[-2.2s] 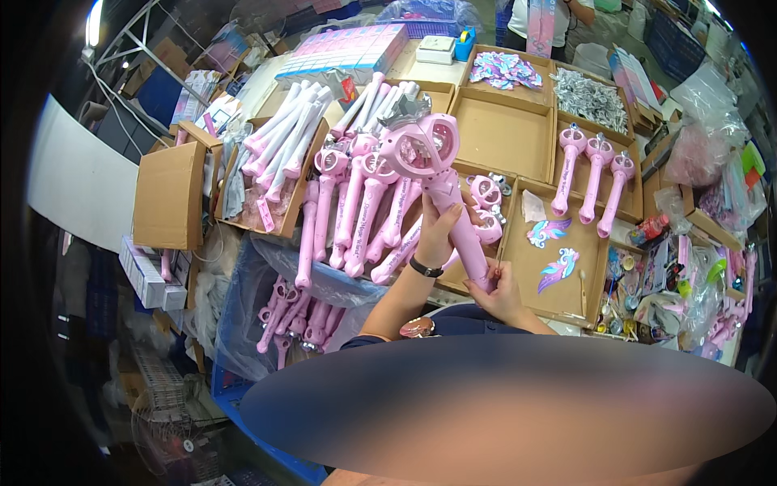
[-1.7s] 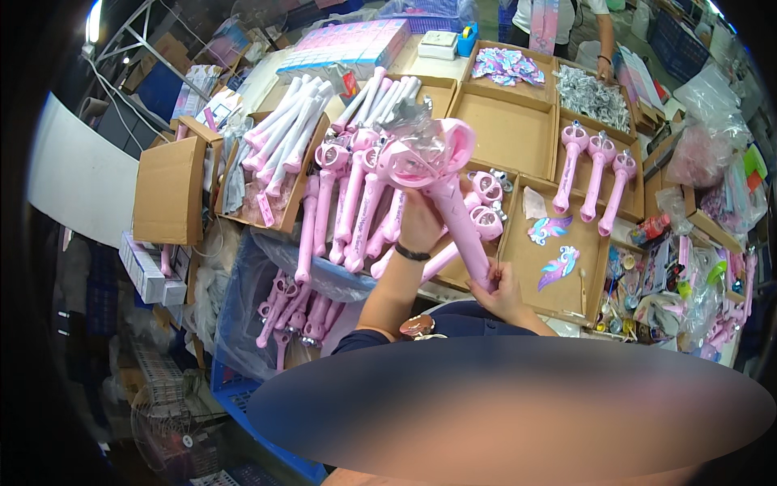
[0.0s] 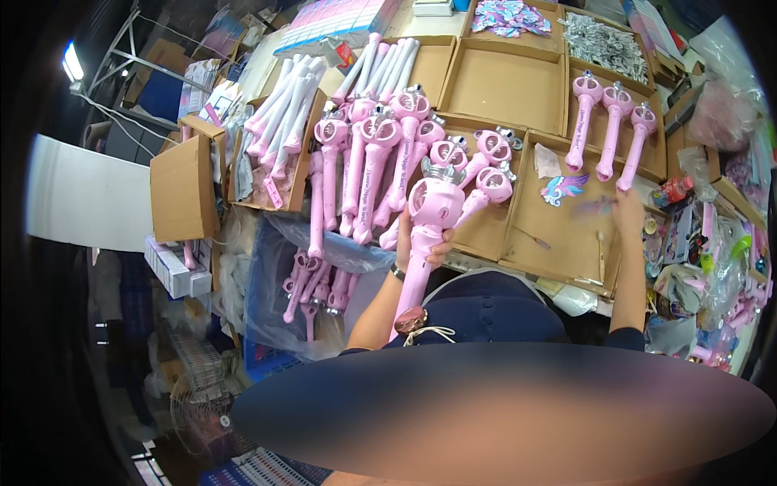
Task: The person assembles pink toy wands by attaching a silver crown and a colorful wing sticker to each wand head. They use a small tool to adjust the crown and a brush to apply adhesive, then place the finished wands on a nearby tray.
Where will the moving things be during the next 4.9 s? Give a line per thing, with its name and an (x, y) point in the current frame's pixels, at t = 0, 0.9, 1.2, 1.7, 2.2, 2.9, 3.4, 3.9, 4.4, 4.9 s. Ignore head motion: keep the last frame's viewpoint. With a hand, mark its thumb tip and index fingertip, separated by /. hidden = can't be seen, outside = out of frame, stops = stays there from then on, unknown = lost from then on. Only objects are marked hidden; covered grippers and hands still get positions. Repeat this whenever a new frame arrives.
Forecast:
pink wand with silver crown: (421, 253) (447, 235) (440, 236) (446, 238) (427, 232) (440, 240) (439, 242) (448, 242) (461, 248) (434, 234)
colorful wing piece: (592, 208) (551, 206) (546, 203) (554, 210) (546, 208) (543, 201) (541, 198) (553, 207) (557, 222) (588, 200)
left hand: (405, 206)/(455, 214) (435, 180)/(471, 207) (423, 184)/(466, 208) (431, 188)/(467, 207) (412, 185)/(428, 175) (457, 210)/(458, 197) (452, 215)/(456, 197) (464, 217)/(463, 196) (474, 223)/(480, 210) (427, 189)/(462, 203)
right hand: (612, 203)/(614, 199) (492, 209)/(479, 222) (489, 215)/(483, 234) (493, 212)/(480, 229) (495, 223)/(479, 238) (491, 209)/(482, 225) (487, 212)/(480, 236) (495, 212)/(481, 233) (507, 226)/(501, 253) (534, 215)/(523, 221)

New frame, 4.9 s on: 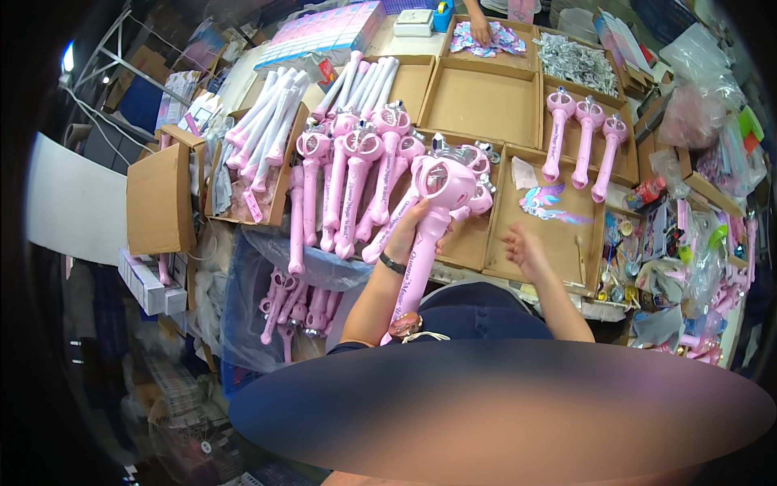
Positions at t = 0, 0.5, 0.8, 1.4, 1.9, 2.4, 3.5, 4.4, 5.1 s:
pink wand with silver crown: (426, 239) (400, 187) (414, 201) (497, 187) (605, 126) (609, 122) (598, 124) stops
pink wand with silver crown: (396, 217) (396, 217) (396, 217) (396, 217) (396, 217) (401, 213) (391, 226) (390, 226) (393, 236)
thin metal tool: (517, 247) (517, 247) (517, 247) (517, 247) (517, 247) (517, 247) (479, 219) (417, 214) (419, 216)
left hand: (416, 197)/(449, 211) (379, 159)/(414, 143) (434, 191)/(430, 171) (424, 186)/(437, 185) (420, 286)/(424, 286) (395, 237)/(386, 230) (390, 213)/(392, 190) (361, 186)/(392, 181) (389, 200)/(394, 186)
right hand: (516, 222)/(505, 229) (442, 258)/(450, 234) (462, 264)/(474, 244) (497, 252)/(499, 244) (589, 135)/(592, 144) (589, 167)/(590, 166) (495, 236)/(491, 220) (449, 230)/(446, 217) (453, 227)/(448, 213)

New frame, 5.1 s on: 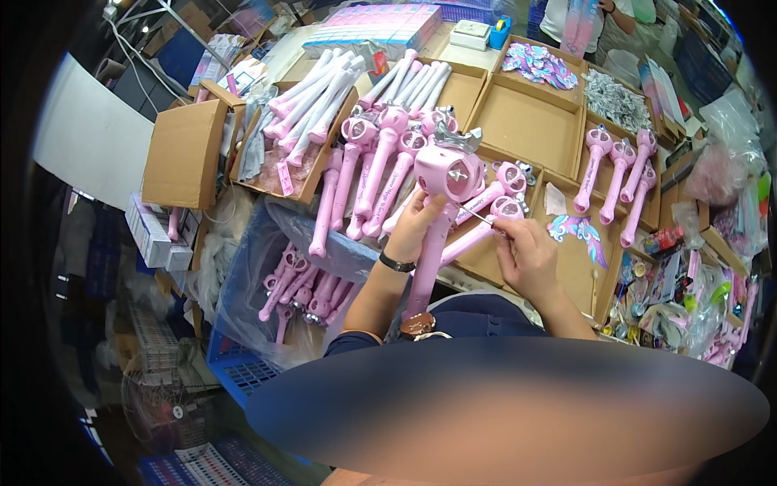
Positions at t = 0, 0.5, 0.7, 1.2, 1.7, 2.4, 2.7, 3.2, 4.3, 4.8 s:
pink wand with silver crown: (435, 234) (440, 241) (439, 242) (438, 247) (438, 250) (438, 256) (443, 255) (445, 258) (430, 251) (426, 253)
thin metal tool: (478, 217) (494, 231) (494, 229) (492, 240) (487, 243) (494, 227) (448, 222) (484, 203) (483, 231) (514, 222)
left hand: (442, 198)/(446, 185) (462, 221)/(445, 193) (463, 222)/(447, 198) (462, 230)/(448, 209) (457, 229)/(450, 215) (440, 218)/(457, 220) (448, 222)/(460, 216) (453, 221)/(462, 212) (438, 214)/(442, 208) (428, 215)/(438, 214)
right hand: (501, 235)/(501, 221) (510, 231)/(503, 239) (510, 232)/(510, 234) (507, 241)/(506, 247) (499, 254)/(503, 248) (503, 242)/(505, 225) (469, 243)/(459, 225) (488, 226)/(485, 205) (493, 243)/(496, 232) (527, 245)/(519, 228)

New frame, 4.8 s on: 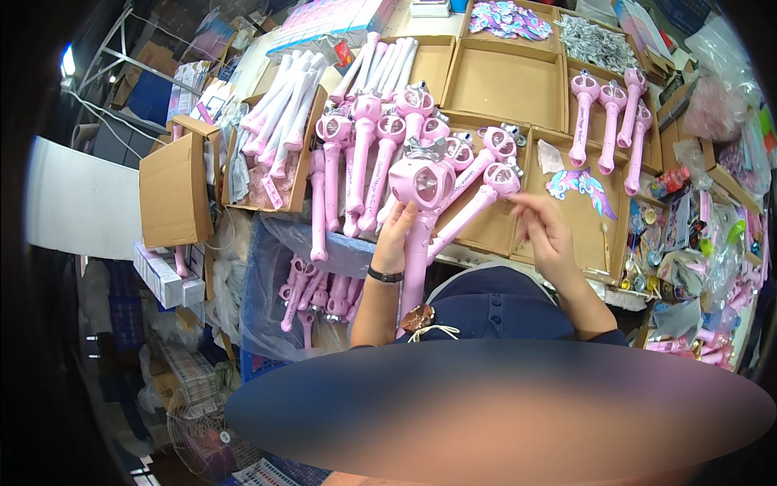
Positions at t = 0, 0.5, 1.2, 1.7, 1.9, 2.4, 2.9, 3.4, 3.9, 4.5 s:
pink wand with silver crown: (418, 242) (433, 247) (441, 251) (456, 249) (447, 251) (445, 258) (458, 263) (448, 276) (444, 290) (448, 297)
thin metal tool: (501, 196) (471, 191) (551, 214) (559, 222) (559, 222) (559, 222) (559, 222) (559, 222) hidden hidden
small metal blade: hidden hidden hidden hidden hidden hidden hidden (557, 224) (510, 250) (525, 248)
left hand: (412, 203)/(424, 200) (435, 209)/(444, 208) (439, 213)/(456, 216) (455, 220)/(467, 225) (437, 217)/(461, 232) (435, 217)/(463, 225) (463, 224)/(482, 234) (467, 227)/(487, 224) (469, 241)/(494, 238) (481, 251)/(499, 245)
right hand: (519, 217)/(507, 201) (495, 207)/(482, 198) (535, 229)/(542, 219) (499, 214)/(506, 186) (517, 236)/(513, 215) (581, 270)/(582, 267) (547, 295)/(547, 285) (559, 243)/(564, 230) (540, 253)/(526, 238) (542, 257)/(528, 240)

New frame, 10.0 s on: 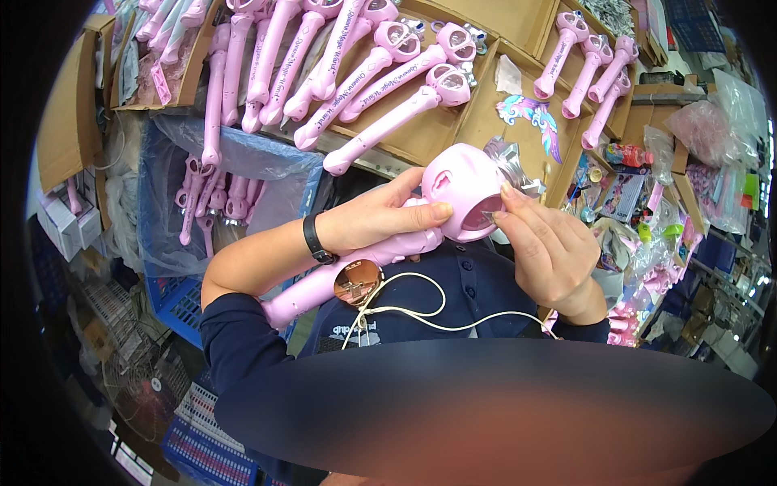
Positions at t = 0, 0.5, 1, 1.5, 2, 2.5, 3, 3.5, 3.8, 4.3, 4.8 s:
pink wand with silver crown: (384, 250) (384, 251) (385, 249) (384, 247) (383, 249) (382, 248) (383, 249) (384, 249) (382, 244) (379, 230) (349, 84)
small metal blade: (489, 214) (489, 214) (488, 213) (487, 211) (486, 209) (486, 205) (487, 209) (535, 171) (553, 156) (526, 166) (526, 166)
left hand: (443, 204)/(450, 185) (445, 204)/(450, 186) (442, 200)/(449, 181) (441, 198)/(448, 180) (441, 200)/(446, 186) (441, 198)/(447, 185) (441, 199)/(448, 185) (441, 199)/(447, 183) (430, 196)/(444, 171) (418, 184)/(430, 159) (281, 67)/(372, 30)
right hand: (512, 229)/(510, 209) (512, 229)/(511, 209) (492, 240)/(500, 236) (510, 225)/(514, 218) (507, 221)/(507, 206) (506, 221)/(507, 204) (506, 222)/(507, 205) (522, 221)/(521, 209) (558, 164)/(563, 153) (460, 251)/(464, 203) (384, 186)/(399, 132)

